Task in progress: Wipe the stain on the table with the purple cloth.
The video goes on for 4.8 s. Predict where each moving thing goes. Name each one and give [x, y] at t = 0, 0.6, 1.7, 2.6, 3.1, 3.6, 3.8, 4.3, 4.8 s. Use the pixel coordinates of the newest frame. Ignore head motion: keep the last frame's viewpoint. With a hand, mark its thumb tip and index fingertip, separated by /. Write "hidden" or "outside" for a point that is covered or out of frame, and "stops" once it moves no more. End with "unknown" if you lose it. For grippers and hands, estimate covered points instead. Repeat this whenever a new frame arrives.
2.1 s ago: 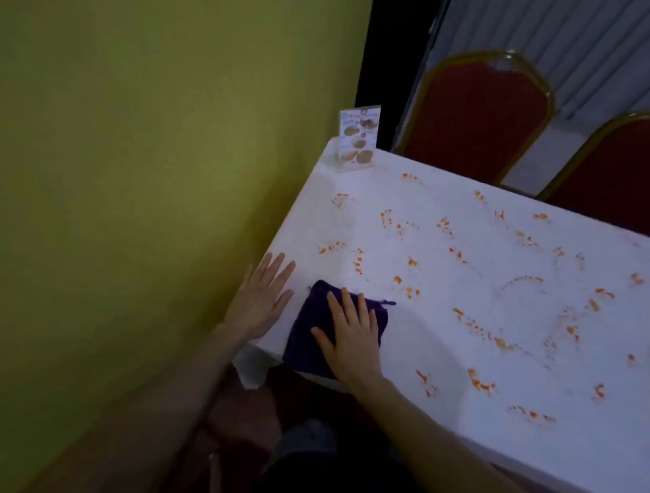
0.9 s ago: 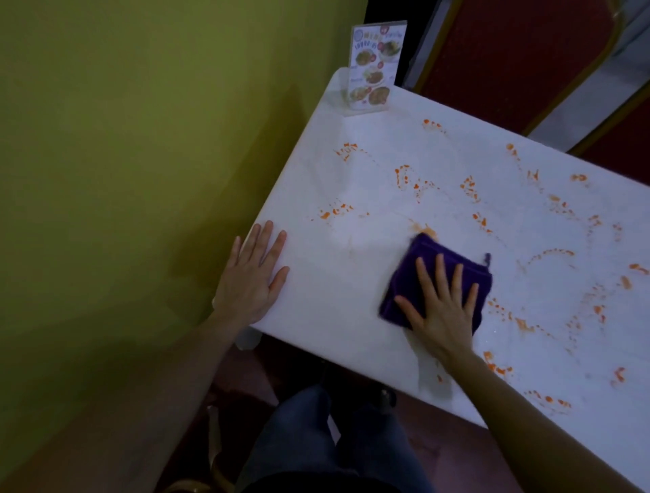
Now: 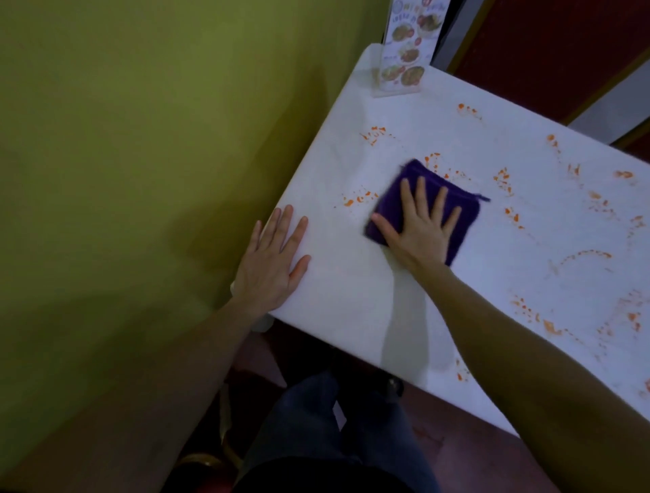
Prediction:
purple cloth: [424, 211] [447, 214] [377, 260] [478, 251] [418, 158] [461, 163] [388, 150] [445, 165] [414, 201]
left hand: [305, 254]/[300, 218] [305, 255]/[296, 217] [306, 254]/[297, 217] [336, 220]/[325, 185] [337, 222]/[326, 186] [338, 221]/[326, 184] [337, 221]/[326, 184] [338, 219]/[326, 183] [337, 220]/[321, 183]
right hand: [375, 217]/[407, 185] [404, 219]/[430, 186] [343, 288]/[346, 244] [435, 264]/[456, 228] [376, 171]/[390, 137] [424, 166]/[439, 138] [354, 162]/[356, 133] [413, 170]/[416, 142] [392, 227]/[379, 197]

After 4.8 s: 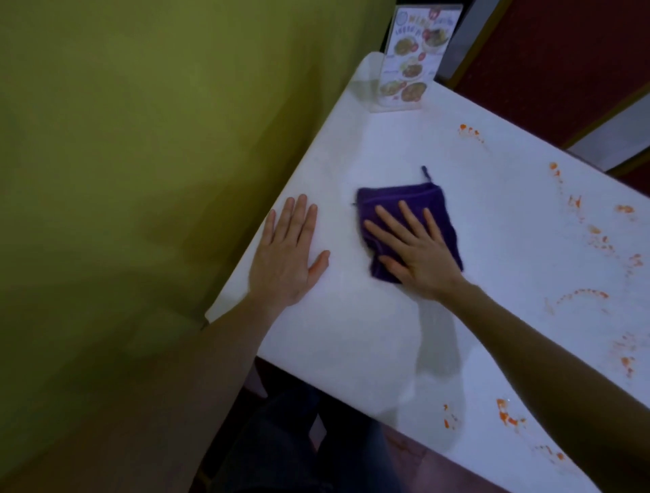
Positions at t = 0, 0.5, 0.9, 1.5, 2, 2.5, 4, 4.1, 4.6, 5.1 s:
purple cloth: [408, 232] [366, 190] [416, 187] [394, 264] [402, 386] [567, 379] [566, 366] [554, 347] [591, 379] [531, 293]
left hand: [324, 248]/[309, 206] [326, 250]/[310, 207] [283, 284]/[265, 243] [266, 307]/[248, 267] [334, 303]/[332, 262] [431, 314]/[429, 273] stops
right hand: [383, 257]/[371, 223] [336, 209]/[328, 177] [380, 190]/[386, 160] [354, 286]/[355, 244] [364, 391]/[380, 346] [528, 360]/[556, 334] [514, 371]/[535, 325] [505, 352]/[524, 309] [554, 381]/[568, 342] [499, 301]/[504, 266]

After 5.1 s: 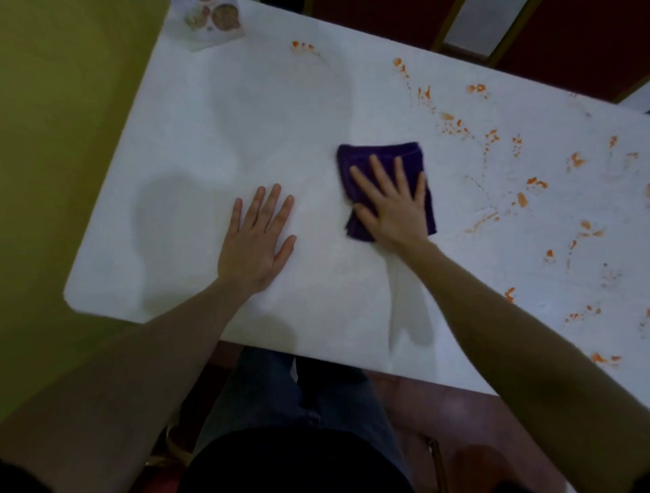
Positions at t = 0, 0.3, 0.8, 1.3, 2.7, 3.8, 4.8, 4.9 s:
purple cloth: [386, 192] [476, 228] [338, 168] [416, 172] [304, 49] [437, 141] [373, 241] [342, 266]
left hand: [290, 234]/[285, 196] [289, 234]/[283, 197] [246, 135]/[236, 102] [245, 133]/[236, 98] [245, 131]/[235, 96] [244, 133]/[234, 97] [301, 208]/[304, 174] [303, 209]/[305, 174]
right hand: [357, 208]/[359, 173] [441, 232]/[458, 202] [305, 185]/[308, 153] [382, 178]/[398, 150] [278, 58]/[278, 32] [409, 138]/[430, 118] [339, 246]/[357, 214] [314, 274]/[327, 238]

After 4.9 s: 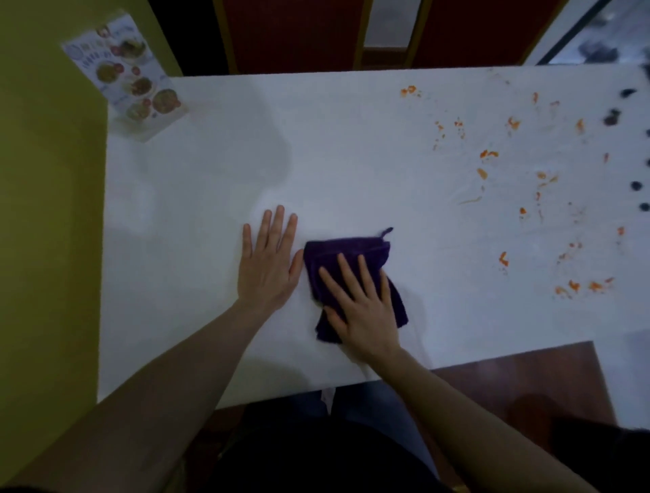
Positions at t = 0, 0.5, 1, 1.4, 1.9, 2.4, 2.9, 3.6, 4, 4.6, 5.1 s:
purple cloth: [352, 289] [420, 232] [540, 300] [512, 218] [569, 224] [508, 243] [462, 172] [455, 130] [508, 184] [461, 209] [459, 152]
left hand: [299, 250]/[289, 218] [313, 255]/[302, 222] [402, 234]/[389, 202] [410, 231]/[397, 199] [411, 230]/[397, 198] [400, 194]/[388, 164] [385, 162]/[375, 134] stops
right hand: [330, 306]/[330, 269] [390, 237]/[398, 209] [511, 312]/[515, 279] [484, 225]/[488, 196] [538, 230]/[546, 202] [485, 263]/[484, 228] [432, 186]/[436, 155] [430, 139]/[433, 112] [484, 200]/[486, 171] [440, 226]/[437, 195] [431, 163]/[435, 134]

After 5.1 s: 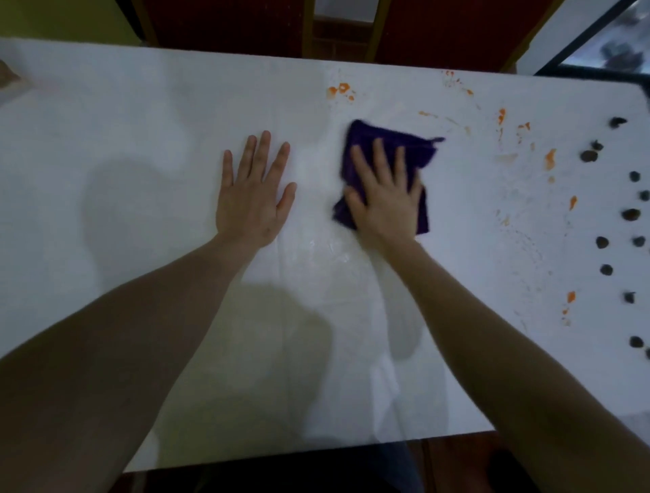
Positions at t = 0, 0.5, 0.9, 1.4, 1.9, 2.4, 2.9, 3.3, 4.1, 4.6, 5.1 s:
purple cloth: [385, 179] [440, 216] [346, 255] [389, 125] [407, 184] [295, 142] [362, 108] [289, 211] [298, 241] [213, 114] [282, 234]
left hand: [289, 183]/[280, 144] [250, 172]/[245, 132] [250, 175]/[243, 138] [216, 158]/[206, 123] [210, 152]/[196, 117] [210, 153]/[199, 119] [197, 166]/[183, 132] [164, 201]/[145, 166] [148, 208]/[128, 173] [85, 262]/[54, 230] [100, 250]/[74, 217]
right hand: [349, 189]/[360, 152] [404, 220]/[422, 186] [319, 278]/[316, 238] [358, 129]/[370, 96] [381, 201]/[381, 165] [270, 163]/[261, 126] [330, 112]/[337, 79] [270, 236]/[253, 201] [281, 269]/[266, 232] [182, 132]/[175, 97] [266, 266]/[248, 227]

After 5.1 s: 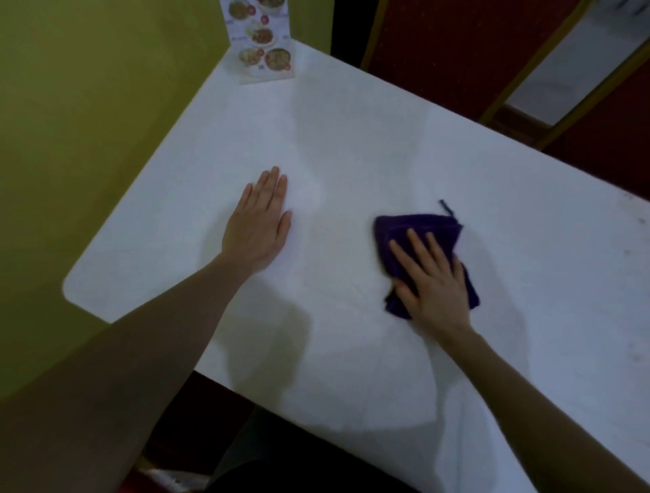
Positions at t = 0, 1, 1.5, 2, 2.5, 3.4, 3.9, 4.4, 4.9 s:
purple cloth: [424, 264] [545, 344] outside [599, 463] [616, 428] [604, 477] outside outside [617, 391]
left hand: [286, 209]/[279, 177] [398, 292]/[408, 256] [448, 341]/[459, 301] [507, 379]/[513, 336] [504, 376]/[512, 336] [535, 356]/[541, 317] [552, 306]/[558, 269] [544, 293]/[553, 260] [547, 293]/[555, 260]
right hand: [396, 283]/[395, 244] [511, 328]/[539, 305] outside/[533, 458] [558, 460]/[575, 422] [576, 421]/[589, 383] [567, 478]/[582, 440] [625, 348]/[643, 320] outside [585, 393]/[595, 356]

